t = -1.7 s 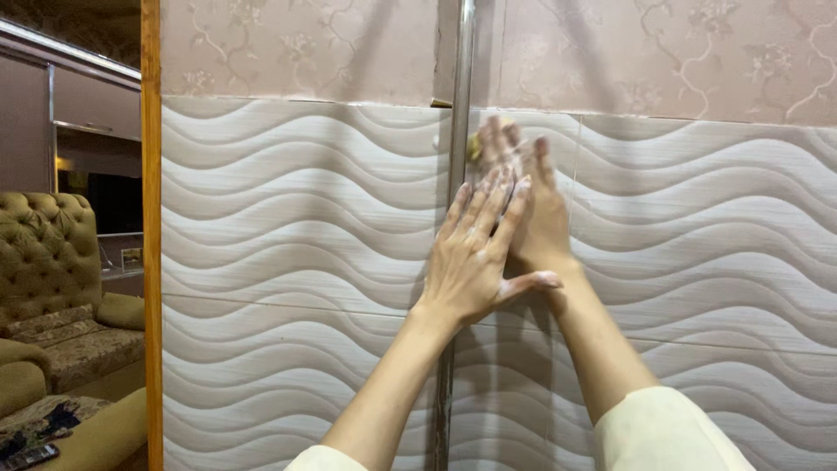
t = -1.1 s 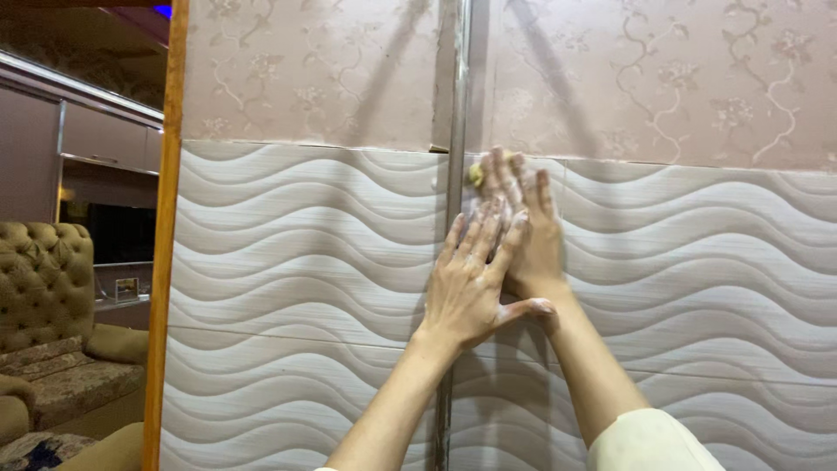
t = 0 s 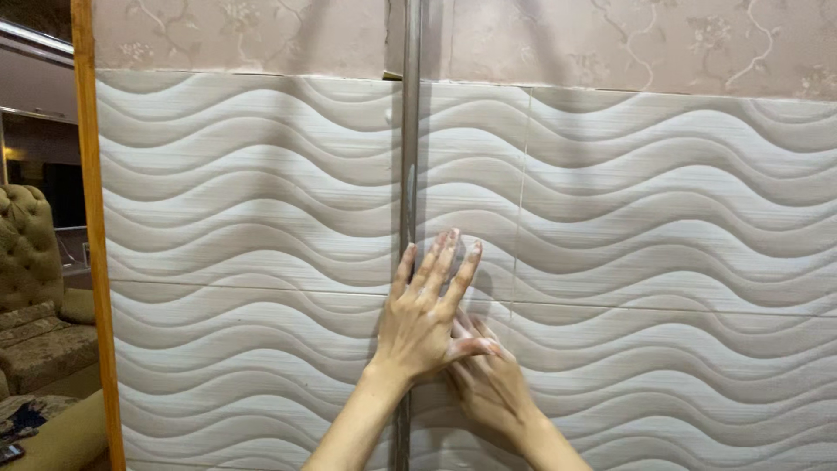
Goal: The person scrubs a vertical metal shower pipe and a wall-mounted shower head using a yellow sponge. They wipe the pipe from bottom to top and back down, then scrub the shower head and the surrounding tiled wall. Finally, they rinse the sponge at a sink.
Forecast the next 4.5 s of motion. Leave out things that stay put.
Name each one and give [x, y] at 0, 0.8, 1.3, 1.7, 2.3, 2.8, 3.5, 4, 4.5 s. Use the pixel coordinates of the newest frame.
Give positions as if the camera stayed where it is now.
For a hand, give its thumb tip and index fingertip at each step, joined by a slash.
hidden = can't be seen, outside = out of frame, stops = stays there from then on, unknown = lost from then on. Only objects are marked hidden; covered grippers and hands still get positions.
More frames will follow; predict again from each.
yellow sponge: [498, 227] [445, 223] [453, 105] [439, 209] [470, 237] [475, 210] [525, 224] [507, 307] [446, 449]
left hand: [504, 356]/[475, 247] [505, 338]/[456, 227] [501, 328]/[444, 216] [489, 314]/[424, 213] [492, 308]/[435, 220] [511, 307]/[472, 231] [525, 348]/[490, 249] [494, 405]/[463, 305] outside/[412, 371]
right hand: [448, 367]/[437, 325] [446, 302]/[450, 254] [448, 161]/[452, 103] [447, 249]/[431, 215] [456, 281]/[445, 260] [472, 251]/[465, 213] [494, 289]/[520, 232] [477, 378]/[508, 314] outside

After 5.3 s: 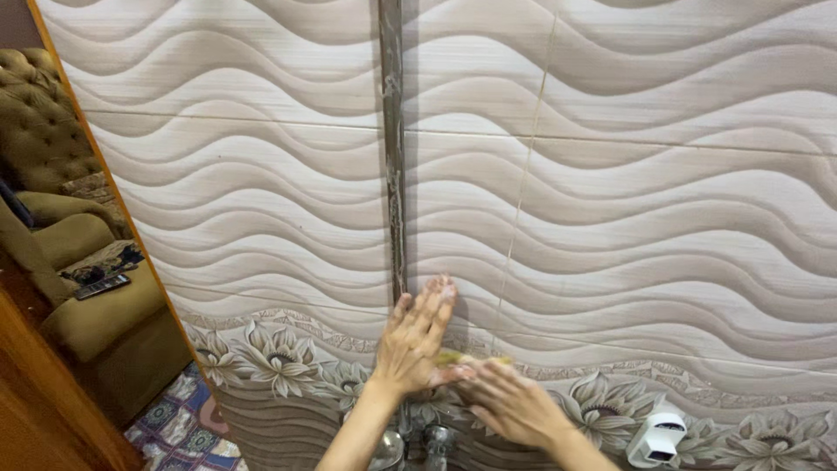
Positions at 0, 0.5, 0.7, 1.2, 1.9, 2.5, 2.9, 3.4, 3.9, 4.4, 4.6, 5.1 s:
yellow sponge: [464, 360] [463, 374] [460, 375] [451, 377] [482, 394] [464, 433] [455, 454] [438, 404] [444, 362] [389, 336] [389, 312] [367, 278]
left hand: [475, 373]/[449, 288] [452, 407]/[439, 320] [436, 407]/[430, 337] [434, 373]/[439, 331] [432, 415]/[463, 382] outside/[475, 455] outside/[476, 461] [467, 470]/[455, 427] [452, 419]/[434, 376] [381, 349]/[365, 340] [379, 336]/[376, 321] [400, 319]/[383, 278]
right hand: [472, 414]/[457, 374] [431, 413]/[418, 377] [453, 466]/[427, 429] [431, 424]/[427, 376] [492, 448]/[482, 403] outside outside [475, 440]/[449, 406] [467, 402]/[450, 375] [402, 375]/[412, 358] [402, 372]/[406, 360] [403, 367]/[407, 354]

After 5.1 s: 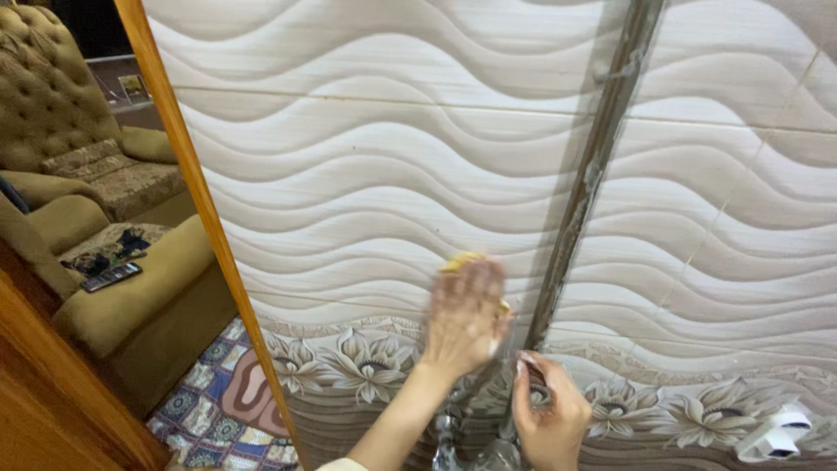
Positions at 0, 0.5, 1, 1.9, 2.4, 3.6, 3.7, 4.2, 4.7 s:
yellow sponge: [468, 268] [496, 212] [512, 169] [475, 53] outside outside outside outside [469, 120]
left hand: [508, 314]/[492, 269] [514, 261]/[508, 216] [516, 236]/[525, 184] [497, 108]/[461, 35] outside outside outside [556, 98]/outside [482, 164]/[461, 101]
right hand: [523, 370]/[527, 355] [526, 297]/[536, 267] [526, 240]/[538, 188] [528, 198]/[585, 131] [523, 127]/[598, 33] [524, 49]/outside [531, 50]/outside [530, 60]/outside [519, 107]/[586, 4]

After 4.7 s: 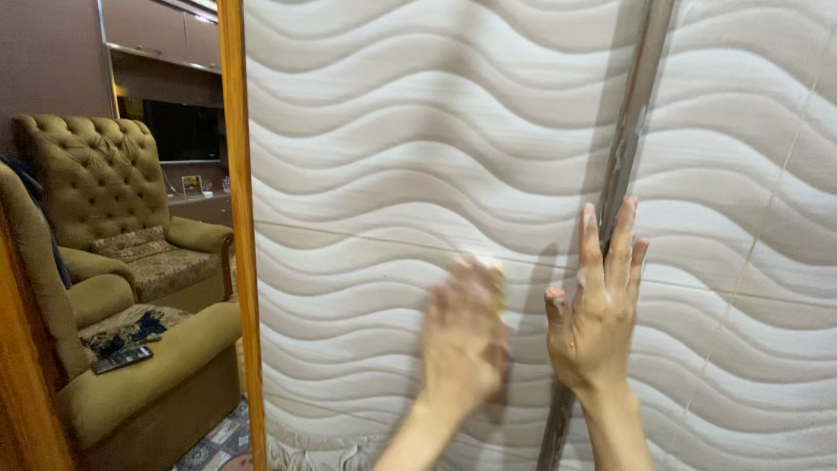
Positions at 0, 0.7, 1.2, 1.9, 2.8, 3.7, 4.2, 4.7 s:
yellow sponge: [490, 281] [466, 354] [410, 318] [529, 412] [469, 310] outside [513, 462] outside
left hand: [503, 321]/[484, 266] [484, 383]/[471, 337] [440, 340]/[396, 299] outside/[539, 430] [470, 363]/[464, 320] outside outside/[501, 467] outside
right hand: [549, 283]/[592, 208] [538, 332]/[572, 248] [547, 346]/[574, 256] [568, 363]/[596, 288] [562, 411]/[610, 352] [535, 449]/[579, 405] outside/[528, 470] outside

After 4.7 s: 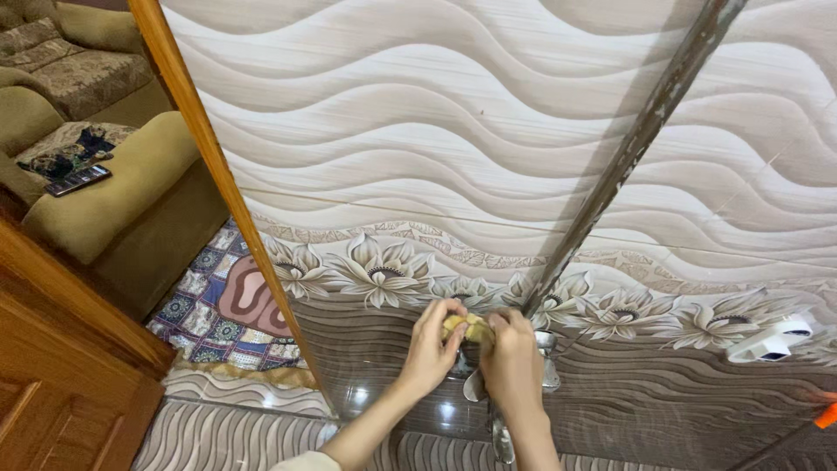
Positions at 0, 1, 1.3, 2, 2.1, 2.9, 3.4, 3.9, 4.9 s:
yellow sponge: [466, 326] [527, 243] [485, 322] [510, 304] [522, 295] [467, 201] [623, 250] [571, 331] hidden
left hand: [466, 328]/[463, 313] [493, 250]/[506, 227] [460, 337]/[472, 322] [487, 307]/[495, 293] [495, 303]/[501, 290] [431, 236]/[420, 223] [544, 311]/[537, 291] [530, 343]/[513, 318] [492, 413]/[488, 399]
right hand: [490, 340]/[491, 321] [512, 261]/[531, 247] [495, 324]/[499, 325] [485, 305]/[504, 299] [493, 298]/[524, 293] [451, 250]/[436, 221] [609, 280]/[626, 268] [571, 344]/[583, 343] [501, 382]/[506, 372]

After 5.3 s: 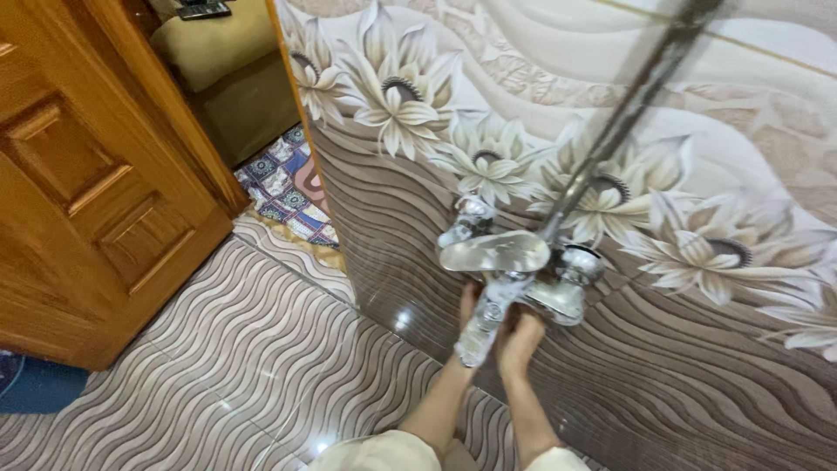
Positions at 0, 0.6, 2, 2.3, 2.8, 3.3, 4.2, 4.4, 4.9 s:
yellow sponge: hidden hidden [465, 223] [497, 218] [532, 238] [412, 246] [465, 285] [473, 291] [476, 277]
left hand: [494, 291]/[496, 282] [510, 291]/[509, 287] [454, 230]/[454, 227] [480, 219]/[476, 213] [492, 245]/[505, 231] [399, 259]/[399, 259] [500, 308]/[499, 310] [460, 290]/[462, 289] [462, 285]/[462, 280]
right hand: [508, 306]/[512, 292] [520, 322]/[521, 313] [431, 255]/[466, 231] [437, 229]/[493, 222] [454, 230]/[494, 223] [402, 263]/[417, 251] [518, 334]/[509, 319] [499, 313]/[483, 299] [483, 303]/[479, 297]

